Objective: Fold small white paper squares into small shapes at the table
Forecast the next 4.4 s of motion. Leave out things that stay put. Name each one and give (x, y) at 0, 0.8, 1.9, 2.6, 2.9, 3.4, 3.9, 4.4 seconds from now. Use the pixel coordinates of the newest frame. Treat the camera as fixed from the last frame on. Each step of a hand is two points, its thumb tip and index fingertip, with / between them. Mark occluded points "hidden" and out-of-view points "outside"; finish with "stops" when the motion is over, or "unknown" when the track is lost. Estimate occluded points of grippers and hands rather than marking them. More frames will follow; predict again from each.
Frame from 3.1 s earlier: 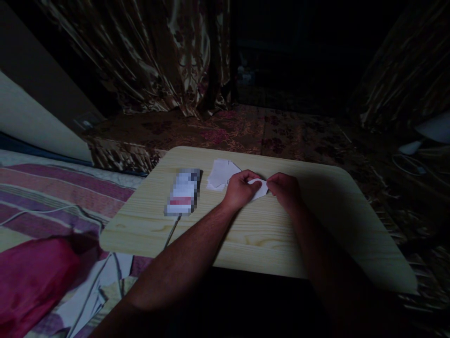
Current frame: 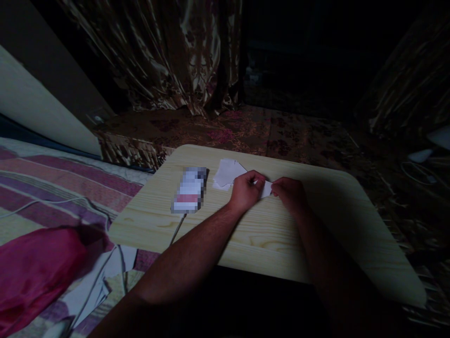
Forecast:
left hand: (263, 181)/(265, 181) (265, 180)/(260, 178) (265, 183)/(265, 171) (266, 180)/(265, 183) (263, 176)/(262, 180) (267, 179)/(265, 179) (266, 176)/(261, 178) (268, 181)/(267, 179)
right hand: (273, 186)/(272, 189) (271, 188)/(270, 191) (270, 185)/(271, 188) (276, 180)/(275, 180) (279, 180)/(273, 179) (272, 183)/(271, 176) (270, 186)/(273, 182) (267, 188)/(278, 186)

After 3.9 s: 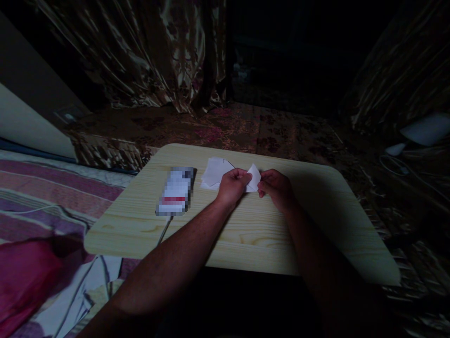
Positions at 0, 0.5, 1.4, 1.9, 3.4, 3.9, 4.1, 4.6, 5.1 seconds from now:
left hand: (253, 174)/(249, 176) (256, 179)/(255, 177) stops
right hand: (257, 184)/(261, 179) (255, 186)/(265, 184) (257, 184)/(260, 175) (260, 180)/(260, 178) (260, 179)/(261, 182) (262, 176)/(264, 182) (263, 176)/(264, 182) (266, 174)/(266, 180) (275, 171)/(275, 175)

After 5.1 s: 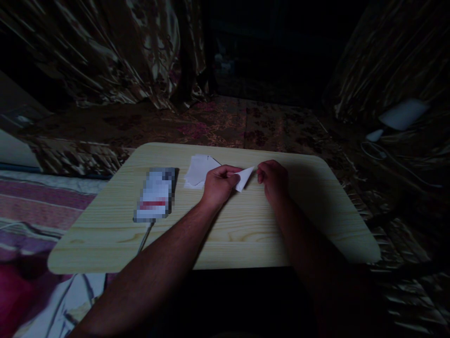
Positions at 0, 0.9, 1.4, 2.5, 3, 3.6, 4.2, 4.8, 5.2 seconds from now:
right hand: (259, 165)/(260, 168) (246, 175)/(250, 180) (246, 174)/(249, 180) (249, 173)/(250, 175) (250, 175)/(250, 177) (248, 177)/(248, 181) (244, 181)/(243, 185) (240, 183)/(242, 187) (240, 184)/(241, 188)

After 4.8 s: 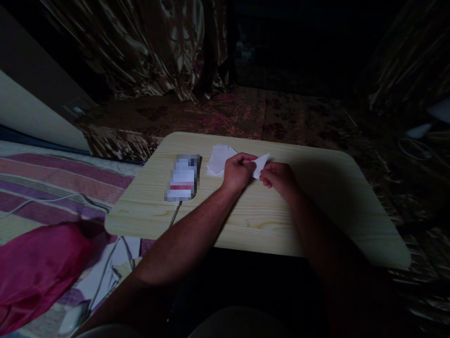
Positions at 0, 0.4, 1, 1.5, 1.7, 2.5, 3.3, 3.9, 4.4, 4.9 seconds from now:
right hand: (261, 172)/(262, 176) (260, 173)/(261, 177) (259, 174)/(260, 178) (257, 177)/(259, 180) (255, 176)/(258, 180) (257, 173)/(260, 177) (262, 169)/(263, 171) (264, 168)/(265, 168) (267, 167)/(269, 167) (270, 165)/(272, 164)

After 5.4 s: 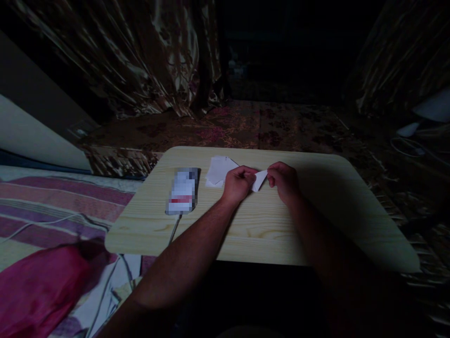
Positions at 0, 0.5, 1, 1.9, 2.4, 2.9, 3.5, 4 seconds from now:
small folded white paper: (259, 179) (259, 180) (256, 181) (256, 178) (256, 175) (255, 175) (253, 171) (259, 172)
left hand: (256, 176)/(257, 174) (256, 177)/(256, 174) (255, 175)/(255, 174) (253, 174)/(253, 171) (253, 173)/(252, 170) (251, 172)/(251, 169) (252, 173)/(250, 165) (252, 174)/(253, 168)
right hand: (268, 170)/(268, 172) (266, 170)/(268, 172) (259, 174)/(264, 181) (256, 178)/(261, 182) (254, 182)/(260, 185) (253, 183)/(259, 187) (256, 178)/(261, 172) (263, 174)/(263, 167)

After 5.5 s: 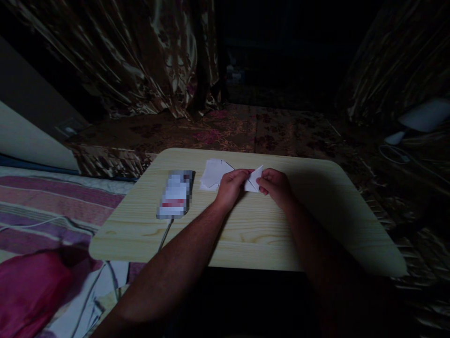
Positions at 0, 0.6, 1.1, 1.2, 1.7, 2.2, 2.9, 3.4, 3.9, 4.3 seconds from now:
left hand: (250, 174)/(254, 173) (251, 181)/(253, 175) (250, 180)/(250, 178) (251, 179)/(250, 177) (249, 176)/(245, 169) (252, 177)/(248, 171) (252, 177)/(248, 172) stops

